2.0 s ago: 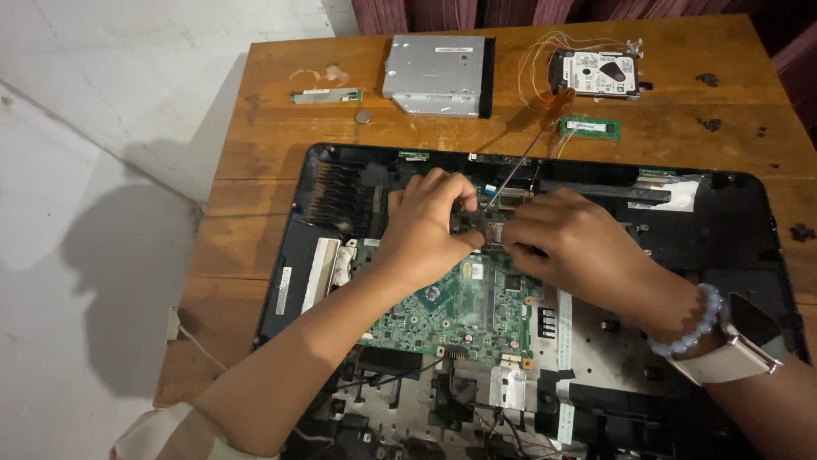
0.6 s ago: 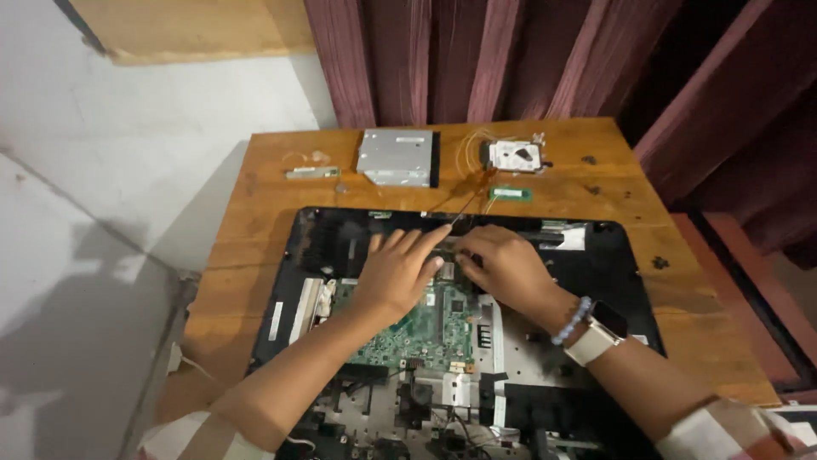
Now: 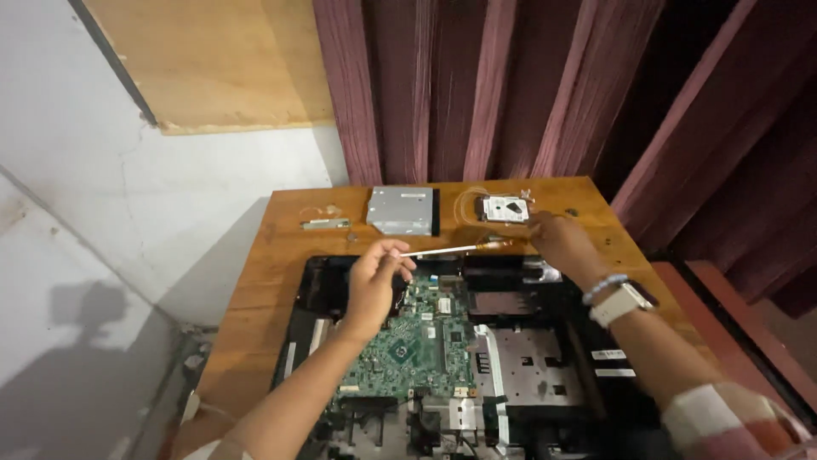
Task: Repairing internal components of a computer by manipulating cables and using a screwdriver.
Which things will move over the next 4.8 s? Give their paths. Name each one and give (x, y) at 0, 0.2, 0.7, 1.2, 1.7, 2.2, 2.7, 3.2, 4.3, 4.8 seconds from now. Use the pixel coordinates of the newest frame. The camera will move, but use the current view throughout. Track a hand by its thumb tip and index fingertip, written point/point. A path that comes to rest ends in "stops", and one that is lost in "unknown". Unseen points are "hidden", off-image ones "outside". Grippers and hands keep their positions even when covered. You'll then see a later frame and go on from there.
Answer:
orange-handled screwdriver: (460, 249) (478, 261) (481, 259) stops
green RAM module: (499, 238) (499, 238) (529, 197) (449, 279) (408, 284) (428, 324) (430, 332) stops
left hand: (394, 250)/(406, 248) (406, 260)/(409, 247) (412, 270)/(412, 268) (442, 283)/(440, 264) (402, 283)/(399, 281) (426, 324)/(425, 308) (428, 331)/(423, 313) (426, 329)/(422, 313) (426, 331)/(419, 318) (428, 330)/(414, 333)
right hand: (531, 236)/(531, 225) (509, 239)/(503, 219) (533, 201)/(529, 195) (452, 269)/(456, 233) (446, 343)/(419, 349) (491, 350)/(461, 349) (494, 352)/(459, 349) (487, 348)/(457, 348) stops

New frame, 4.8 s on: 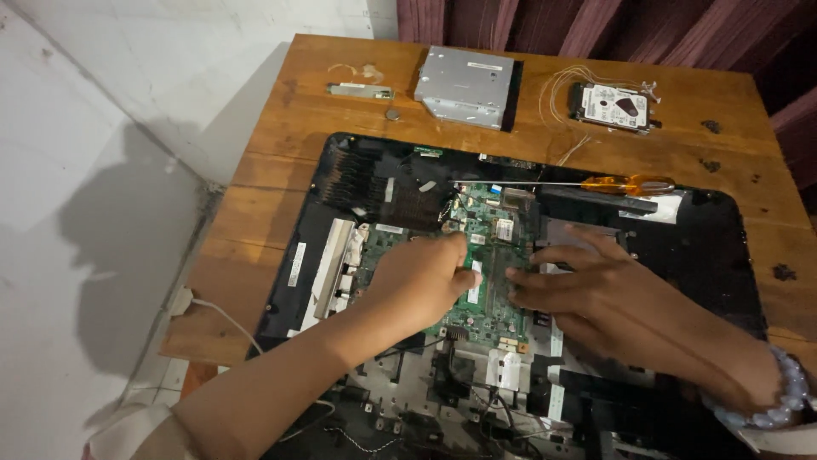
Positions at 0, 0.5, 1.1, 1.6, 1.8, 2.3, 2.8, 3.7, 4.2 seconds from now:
coin cell battery: (392, 114) (392, 114) (392, 114) (392, 114) (392, 114) (410, 162) (426, 206) (429, 241) (429, 243)
left hand: (475, 274)/(455, 275) (487, 281)/(436, 214) (478, 260)/(447, 226) (474, 253)/(448, 222) (488, 225)/(451, 211) (390, 110)/(390, 99) (430, 199)/(426, 188) (429, 233)/(416, 227) (429, 238)/(413, 233)
right hand: (549, 317)/(507, 302) (553, 322)/(507, 299) (525, 298)/(500, 256) (607, 193)/(610, 144) (601, 187)/(600, 161) (603, 189)/(598, 169) (605, 192)/(598, 173) (612, 196)/(599, 180) (609, 199)/(596, 184)

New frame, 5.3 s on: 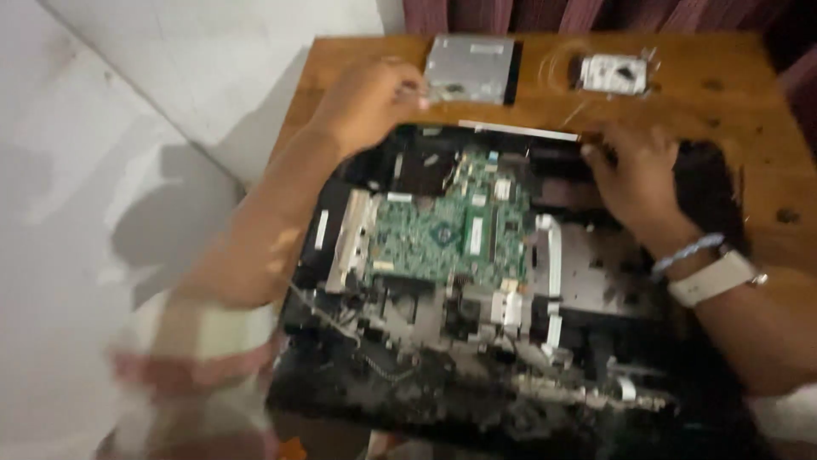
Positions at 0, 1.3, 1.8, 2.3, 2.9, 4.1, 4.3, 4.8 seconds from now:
orange-handled screwdriver: (559, 135) (523, 196) stops
narrow grey-covered circuit board: (431, 92) (368, 304) (339, 323) outside outside outside outside outside
thin multicolored wire cable: (549, 69) (542, 62) outside outside (657, 457) outside outside outside
left hand: (427, 102)/(425, 90) (372, 314)/(374, 296) (364, 309)/(369, 292) outside/(500, 413) outside outside outside outside
right hand: (590, 150)/(591, 131) (580, 99)/(558, 79) outside outside (602, 455)/outside outside/(552, 450) outside outside

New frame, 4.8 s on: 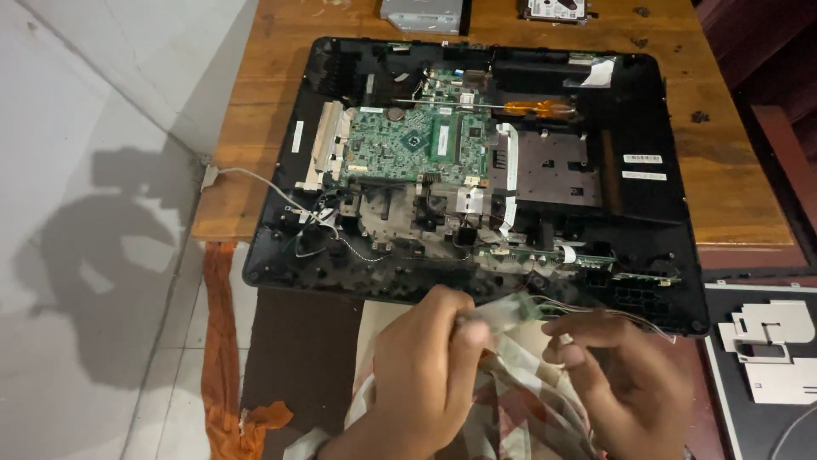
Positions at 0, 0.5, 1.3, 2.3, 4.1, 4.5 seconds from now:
narrow grey-covered circuit board: (498, 316) (509, 321) (522, 329) (427, 351) (427, 241) (431, 238)
thin multicolored wire cable: (597, 310) (605, 316) (598, 315) (583, 318) (456, 122) hidden
left hand: (476, 331)/(473, 312) (492, 336)/(492, 323) (509, 342)/(505, 341) (445, 372)/(438, 334) (417, 250)/(418, 233) (416, 246)/(422, 230)
right hand: (562, 342)/(552, 343) (539, 343)/(527, 364) (539, 342)/(532, 351) (524, 437)/(504, 443) unknown

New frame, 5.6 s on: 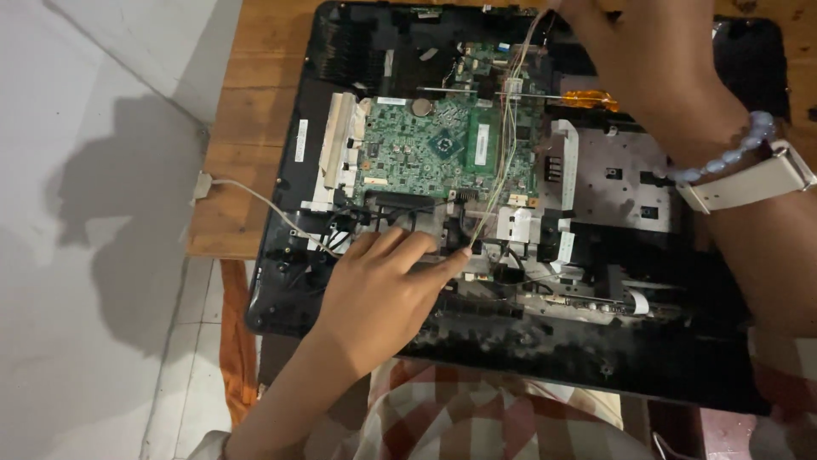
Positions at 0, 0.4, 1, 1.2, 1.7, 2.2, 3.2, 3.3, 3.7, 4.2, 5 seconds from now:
narrow grey-covered circuit board: (465, 268) (464, 268) (470, 273) (468, 276) (443, 271) (425, 266) (420, 271) (419, 271) (425, 271) (451, 273) (453, 269)
thin multicolored wire cable: hidden hidden hidden (478, 138) (524, 99) (524, 99) (524, 99) (524, 99) (524, 99) (524, 99) (502, 101)
left hand: (438, 270)/(466, 256) (445, 270)/(465, 256) (421, 268)/(473, 261) (417, 271)/(470, 261) (433, 282)/(429, 246) (394, 269)/(391, 240) (425, 288)/(413, 263) (426, 290)/(413, 263) (437, 290)/(422, 255) (431, 270)/(435, 269) (439, 266)/(439, 265)

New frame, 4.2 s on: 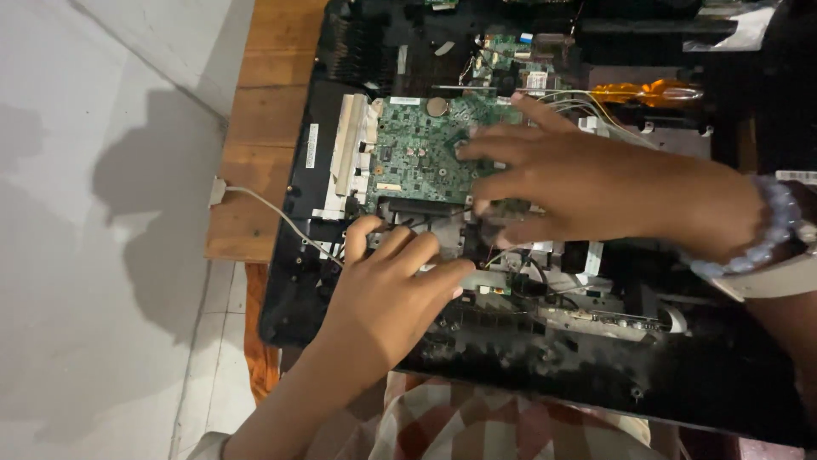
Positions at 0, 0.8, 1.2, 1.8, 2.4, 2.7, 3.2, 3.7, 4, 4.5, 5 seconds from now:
orange-handled screwdriver: (571, 91) (571, 91) (571, 91) (571, 91) (571, 91) (571, 91) (571, 91) (571, 91) (580, 77) outside outside
thin multicolored wire cable: (555, 96) (533, 92) (528, 89) (533, 74) stops
left hand: (455, 276)/(460, 276) (463, 273)/(464, 272) (449, 276)/(484, 273) (441, 279)/(477, 274) (453, 286)/(474, 257) (418, 262)/(420, 224) (386, 251)/(376, 215) (364, 285)/(352, 250) (371, 294)/(363, 263) (409, 348)/(377, 294) (423, 339)/(394, 326)
right hand: (512, 247)/(480, 221) (464, 245)/(477, 238) (460, 242)/(470, 233) (742, 218)/(695, 167) outside outside outside (788, 98)/(782, 61) (665, 87)/(657, 71) outside outside

